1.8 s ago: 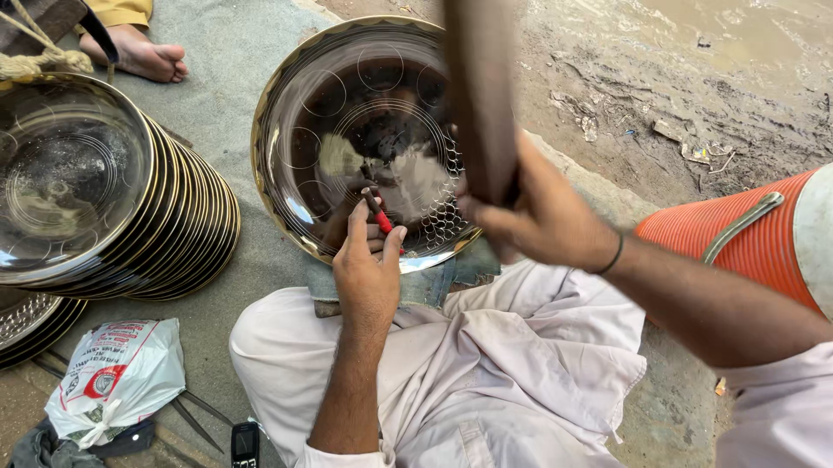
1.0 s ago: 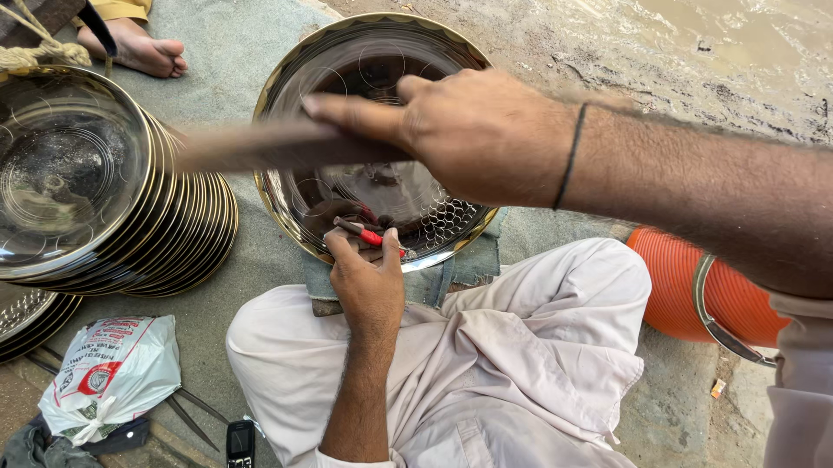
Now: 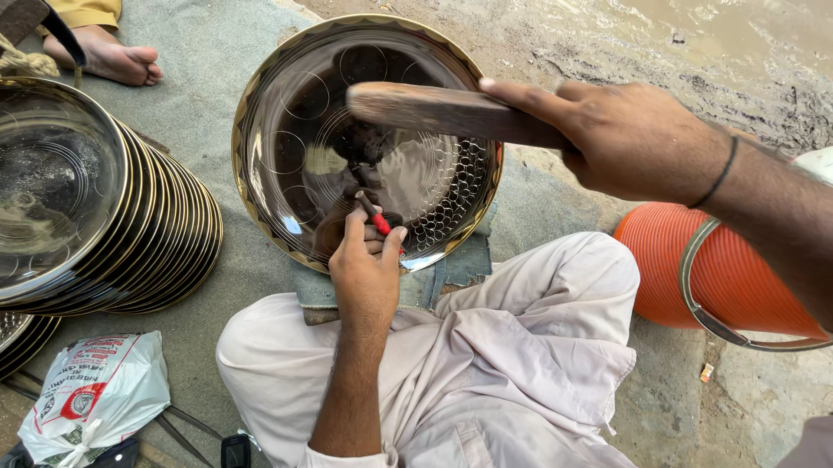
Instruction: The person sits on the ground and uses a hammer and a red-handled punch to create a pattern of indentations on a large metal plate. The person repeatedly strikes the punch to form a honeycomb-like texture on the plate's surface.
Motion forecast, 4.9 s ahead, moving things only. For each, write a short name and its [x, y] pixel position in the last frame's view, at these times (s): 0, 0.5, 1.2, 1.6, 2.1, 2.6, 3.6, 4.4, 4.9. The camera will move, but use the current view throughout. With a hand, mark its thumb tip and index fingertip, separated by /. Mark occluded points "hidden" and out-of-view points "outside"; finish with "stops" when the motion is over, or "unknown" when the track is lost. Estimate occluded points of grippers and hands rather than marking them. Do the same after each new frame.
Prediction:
wooden mallet stick: [547, 126] [494, 105] [499, 102] [536, 134] [441, 103] [561, 174] [544, 304] [573, 144] [588, 214]
red-handled metal punch: [377, 220] [368, 230] [376, 222] [409, 207] [380, 216] [431, 202] [450, 241] [386, 208] [442, 205]
left hand: [401, 229]/[382, 208] [393, 228]/[369, 231] [400, 227]/[377, 221] [423, 227]/[409, 195] [404, 221]/[386, 218] [436, 230]/[431, 193] [440, 258]/[464, 226] [409, 212]/[381, 190] [445, 227]/[445, 184]
right hand: [563, 156]/[492, 82] [455, 133]/[370, 127] [464, 128]/[377, 115] [549, 154]/[464, 109] [475, 123]/[377, 83] [582, 218]/[546, 143] [548, 348]/[571, 286] [535, 148]/[448, 114] [594, 279]/[583, 185]

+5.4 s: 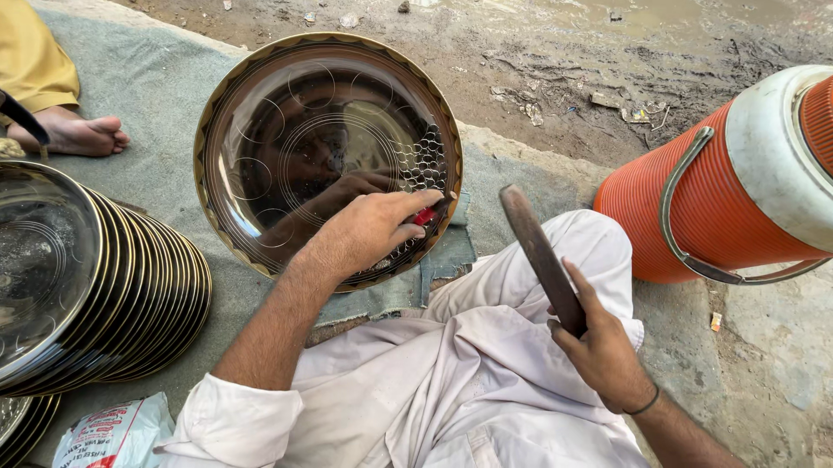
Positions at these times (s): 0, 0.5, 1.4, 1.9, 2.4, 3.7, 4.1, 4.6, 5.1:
wooden mallet stick: [553, 279] [547, 235] [535, 278] [578, 292] [535, 241] [462, 136] [531, 159] [528, 168] [561, 267]
red-handled metal punch: [427, 213] [415, 215] [432, 227] [440, 223] [416, 207] [364, 199] [398, 189] [376, 190] [431, 205]
left hand: [428, 235]/[442, 191] [414, 232]/[422, 193] [422, 242]/[444, 207] [423, 240]/[453, 214] [414, 221]/[427, 184] [378, 207]/[350, 180] [407, 201]/[398, 160] [392, 205]/[378, 165] [418, 219]/[445, 190]
right hand: [553, 331]/[572, 261] [552, 284]/[539, 213] [549, 328]/[554, 253] [543, 327]/[583, 267] [547, 277]/[546, 208] [517, 154]/[437, 110] [559, 203]/[514, 122] [558, 212]/[522, 136] [546, 307]/[573, 237]

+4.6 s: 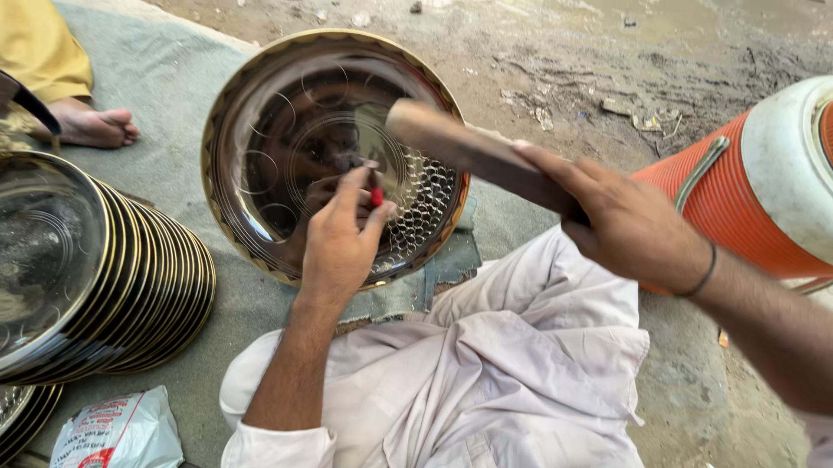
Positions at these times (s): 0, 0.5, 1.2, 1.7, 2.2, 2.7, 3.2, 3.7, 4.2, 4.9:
wooden mallet stick: [534, 175] [565, 277] [509, 183] [562, 134] [542, 95] [540, 218] [560, 288] [555, 214] [466, 140] [536, 240]
red-handled metal punch: [376, 194] [433, 210] [370, 201] [330, 206] [375, 190] [404, 197] [401, 195] [398, 198] [345, 207] [399, 209]
left hand: [392, 210]/[379, 169] [418, 224]/[447, 195] [384, 212]/[364, 175] [357, 206]/[324, 184] [391, 204]/[367, 164] [405, 216]/[416, 172] [408, 213]/[419, 167] [400, 218]/[406, 170] [367, 210]/[332, 187] [398, 225]/[406, 182]
right hand: [563, 222]/[528, 142] [549, 317]/[579, 246] [531, 208]/[481, 141] [447, 247]/[452, 164] [532, 208]/[540, 124] [563, 274]/[561, 197] [548, 335]/[567, 276] [553, 277]/[565, 201] [536, 181]/[468, 121] [559, 291]/[558, 213]

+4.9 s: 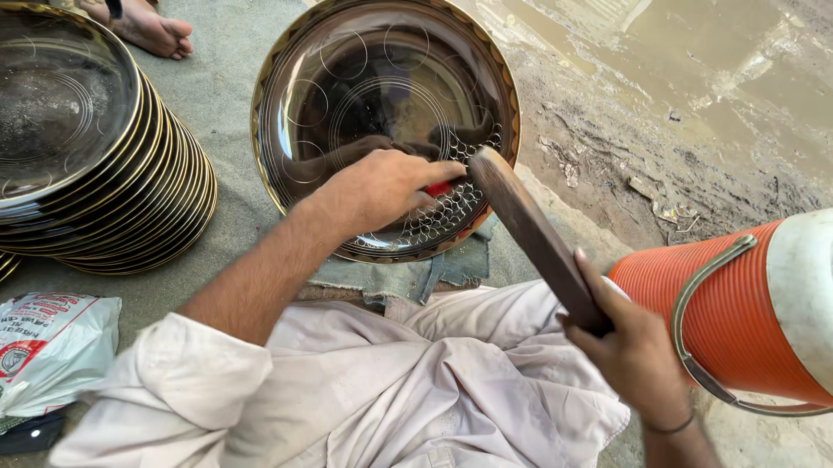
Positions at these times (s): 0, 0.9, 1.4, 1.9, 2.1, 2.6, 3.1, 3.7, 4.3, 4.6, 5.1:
wooden mallet stick: [557, 266] [589, 279] [565, 200] [537, 153] [540, 173] [534, 314] [560, 285] [570, 169] [515, 138] [555, 293] [560, 304]
red-handled metal punch: [441, 187] [443, 188] [419, 167] [369, 177] [375, 176] [437, 211] [425, 174] [405, 172] [320, 174] [361, 168] [390, 175]
left hand: [435, 202]/[459, 164] [436, 200]/[466, 170] [417, 187]/[427, 142] [388, 185]/[361, 157] [392, 187]/[372, 153] [423, 224]/[461, 205] [423, 194]/[438, 147] [406, 187]/[409, 140] [352, 174]/[317, 154] [380, 189]/[365, 140] [401, 194]/[392, 147]
right hand: [562, 323]/[589, 248] [544, 336]/[578, 282] [578, 257]/[583, 178] [574, 193]/[518, 113] [576, 220]/[535, 126] [530, 355]/[569, 302] [544, 336]/[582, 279] [566, 252]/[580, 176] [562, 212]/[552, 125] [510, 352]/[528, 313] [537, 351]/[545, 324]

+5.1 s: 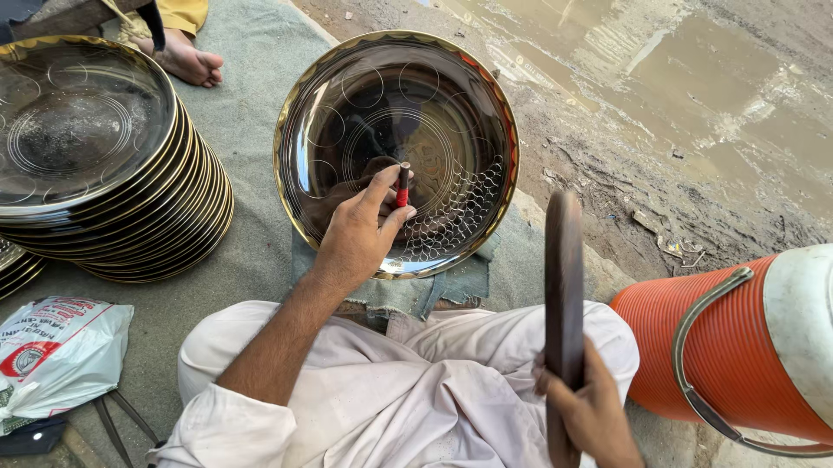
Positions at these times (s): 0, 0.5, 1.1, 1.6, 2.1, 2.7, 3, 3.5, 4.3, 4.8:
wooden mallet stick: [564, 325] [566, 204] [526, 157] [561, 235] [528, 346] [535, 239] [558, 177] [545, 240] [537, 188] [483, 145]
red-handled metal punch: [402, 192] [396, 195] [389, 193] [379, 181] [420, 211] [409, 202] [377, 204] [419, 205] [405, 203] [359, 215]
left hand: [412, 211]/[405, 166] [407, 210]/[397, 171] [404, 207]/[387, 172] [393, 193]/[380, 160] [419, 228]/[438, 188] [414, 219]/[412, 178] [397, 215]/[373, 186] [418, 223]/[430, 184] [411, 222]/[407, 180] [380, 223]/[357, 213]
right hand: [540, 372]/[549, 345] [553, 295]/[599, 207] [562, 211]/[514, 130] [565, 309]/[578, 225] [509, 390]/[535, 334] [569, 285]/[548, 217] [543, 178]/[479, 130] [557, 313]/[562, 230] [571, 254]/[544, 180] [516, 160]/[430, 125]

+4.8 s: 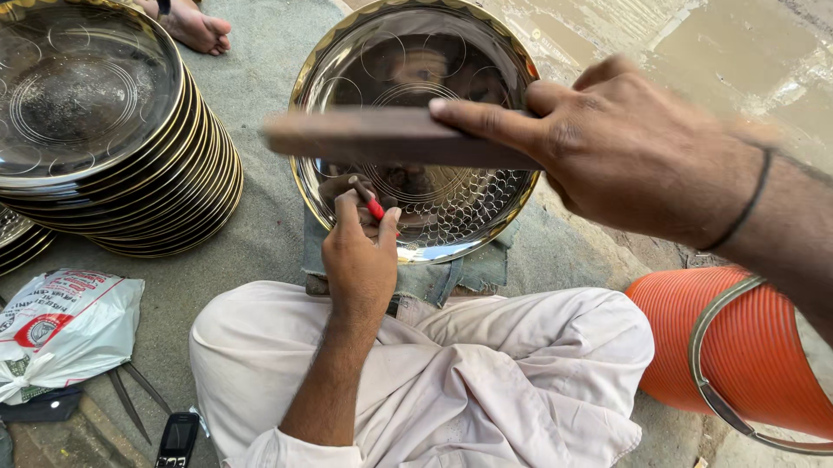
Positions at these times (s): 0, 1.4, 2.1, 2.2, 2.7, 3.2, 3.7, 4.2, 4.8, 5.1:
wooden mallet stick: [514, 139] [560, 341] [587, 329] [552, 317] [577, 170] [568, 118] [529, 116] [592, 286] [524, 193] [582, 166]
red-handled metal punch: [372, 205] [458, 242] [456, 214] [455, 218] [418, 182] [376, 195] [391, 185] [457, 211] [381, 206] [379, 207]
left hand: [394, 215]/[371, 203] [438, 260]/[472, 238] [441, 225]/[481, 202] [439, 218]/[482, 207] [424, 200]/[422, 156] [400, 198]/[376, 178] [411, 196]/[387, 162] [446, 226]/[474, 200] [404, 207]/[375, 195] [400, 199]/[373, 194]
right hand: [548, 157]/[458, 115] [538, 392]/[574, 331] [540, 365]/[591, 313] [539, 360]/[588, 307] [606, 240]/[591, 170] [569, 142]/[483, 92] [597, 152]/[521, 97] [572, 346]/[595, 275] [564, 249]/[559, 170] [548, 182]/[461, 124]

